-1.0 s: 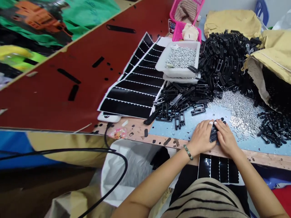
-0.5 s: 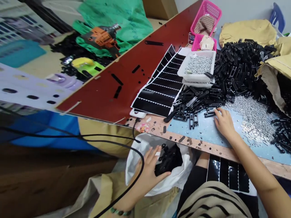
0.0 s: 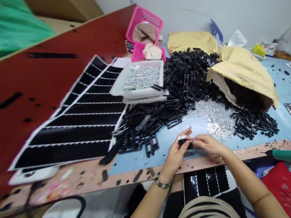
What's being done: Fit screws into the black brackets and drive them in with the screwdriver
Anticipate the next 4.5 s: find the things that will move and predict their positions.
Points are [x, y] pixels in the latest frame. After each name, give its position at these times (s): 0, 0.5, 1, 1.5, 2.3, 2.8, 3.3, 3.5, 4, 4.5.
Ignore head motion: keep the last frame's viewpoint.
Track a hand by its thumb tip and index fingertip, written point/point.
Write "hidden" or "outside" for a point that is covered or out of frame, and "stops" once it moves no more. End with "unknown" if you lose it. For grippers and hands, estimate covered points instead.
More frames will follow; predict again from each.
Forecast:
black slotted bracket: [184, 144] [198, 140] [199, 147] [186, 143] [194, 136] [195, 139] [195, 147] [191, 146] stops
black slotted bracket: hidden hidden hidden hidden [171, 126] [171, 126] [171, 126] [171, 126] [190, 126] [191, 122]
small black link piece: hidden [228, 117] [206, 143] [191, 139] [202, 135] [200, 139] [202, 149] stops
left hand: [187, 141]/[190, 137] [202, 138]/[203, 136] [203, 148]/[201, 148] [192, 143]/[189, 149] [196, 138]/[198, 136] [197, 139]/[201, 137] [196, 150]/[199, 147] [186, 143]/[189, 134] [187, 130]/[188, 127] [194, 124]/[192, 126]
right hand: [199, 137]/[195, 138] [225, 119]/[223, 115] [203, 143]/[203, 143] [193, 137]/[193, 129] [206, 136]/[204, 133] [204, 142]/[201, 140] [191, 126]/[189, 120] [185, 123]/[181, 121] [229, 104]/[229, 105] [235, 102]/[233, 99]

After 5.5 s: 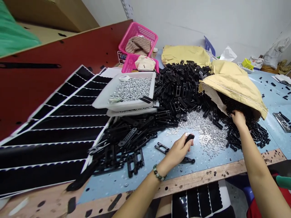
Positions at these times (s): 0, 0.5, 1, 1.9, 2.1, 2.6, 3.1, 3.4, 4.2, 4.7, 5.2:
black slotted bracket: [189, 139] [186, 143] [176, 136] [181, 146] [183, 150] [182, 160] [179, 161] stops
black slotted bracket: hidden hidden hidden hidden hidden hidden [182, 132] [177, 138] [186, 139] [187, 142] [185, 138]
small black link piece: hidden [194, 140] [185, 131] [191, 144] [190, 149] [192, 159] stops
left hand: [192, 140]/[192, 144] [194, 143]/[193, 141] [185, 135]/[184, 139] [186, 148]/[187, 148] [187, 150]/[190, 150] [185, 157]/[188, 157] [184, 129]/[186, 128] [184, 132]/[183, 135] [193, 140]/[192, 139] [193, 142]/[190, 144] [189, 139]/[190, 139]
right hand: [232, 113]/[232, 112] [197, 139]/[195, 139] [202, 137]/[202, 136] [194, 148]/[193, 144] [193, 151]/[190, 149] [190, 132]/[191, 128] [193, 136]/[191, 132] [223, 119]/[224, 119] [194, 138]/[194, 136] [195, 136]/[194, 137] [197, 140]/[198, 137]

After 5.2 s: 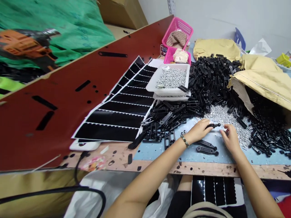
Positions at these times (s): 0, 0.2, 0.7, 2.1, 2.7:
black slotted bracket: [211, 126] [217, 134] [216, 133] [208, 141] [208, 141]
small black link piece: [218, 125] [222, 135] [219, 135] hidden hidden
left hand: [213, 128]/[213, 128] [216, 134]/[217, 135] [215, 131]/[218, 131] [217, 125]/[217, 126] [217, 128]/[213, 128]
right hand: [220, 131]/[221, 128] [222, 137]/[221, 133] [220, 137]/[219, 135] [254, 125]/[250, 125] [219, 125]/[216, 126]

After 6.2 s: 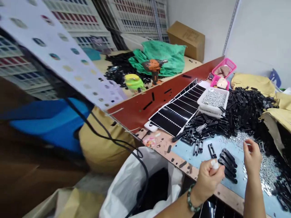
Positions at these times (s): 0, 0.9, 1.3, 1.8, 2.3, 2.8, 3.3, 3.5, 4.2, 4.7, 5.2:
black slotted bracket: [212, 151] [231, 153] [236, 153] [237, 143] [240, 145] [242, 148] [237, 141] [239, 142] [241, 155] hidden hidden
small black link piece: hidden hidden hidden hidden [257, 153] [246, 151] [242, 142] [244, 144] [243, 159] hidden hidden
left hand: [228, 166]/[210, 176] [231, 156]/[234, 153] [236, 155]/[232, 157] [237, 145]/[235, 146] [239, 148]/[238, 150] [243, 153]/[239, 151] [238, 143]/[237, 145] [240, 145]/[239, 146] [241, 157]/[243, 158] [246, 143]/[247, 144] [253, 142]/[255, 141]
right hand: [243, 142]/[244, 139] [234, 163]/[234, 160] [269, 150]/[270, 151] [283, 159]/[283, 159] [260, 156]/[259, 153] [246, 151]/[244, 150] [245, 157]/[245, 159] [246, 157]/[246, 159] [246, 163]/[242, 160] [259, 149]/[261, 150] [265, 152]/[262, 152]

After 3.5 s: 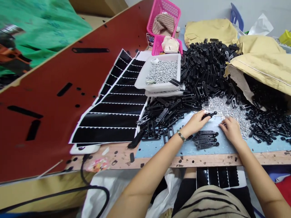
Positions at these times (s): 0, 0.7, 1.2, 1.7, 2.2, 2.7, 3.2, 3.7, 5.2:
black slotted bracket: [207, 116] [214, 125] hidden hidden hidden hidden hidden hidden hidden
small black link piece: [214, 113] [218, 127] hidden hidden hidden hidden hidden hidden hidden
left hand: [210, 117]/[210, 117] [216, 126]/[218, 125] [217, 111]/[218, 110] [224, 106]/[226, 104] [222, 101]/[224, 102] [207, 131]/[209, 131] [213, 133]/[213, 137] [212, 133]/[213, 134] [203, 142]/[205, 141]
right hand: [221, 124]/[221, 124] [221, 129]/[218, 127] [231, 110]/[234, 109] [236, 111]/[234, 111] [233, 116]/[233, 116] [213, 130]/[211, 132] [215, 118]/[213, 118] [234, 122]/[232, 122] [211, 140]/[207, 141]

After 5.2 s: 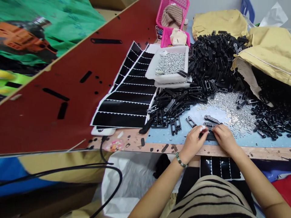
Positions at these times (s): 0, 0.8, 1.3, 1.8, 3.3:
left hand: [207, 132]/[209, 132] [211, 128]/[214, 126] [210, 124]/[212, 126] [213, 130]/[214, 131] [214, 139]/[213, 118]
right hand: [214, 131]/[211, 132] [240, 125]/[237, 123] [241, 120]/[239, 121] [222, 138]/[219, 138] outside

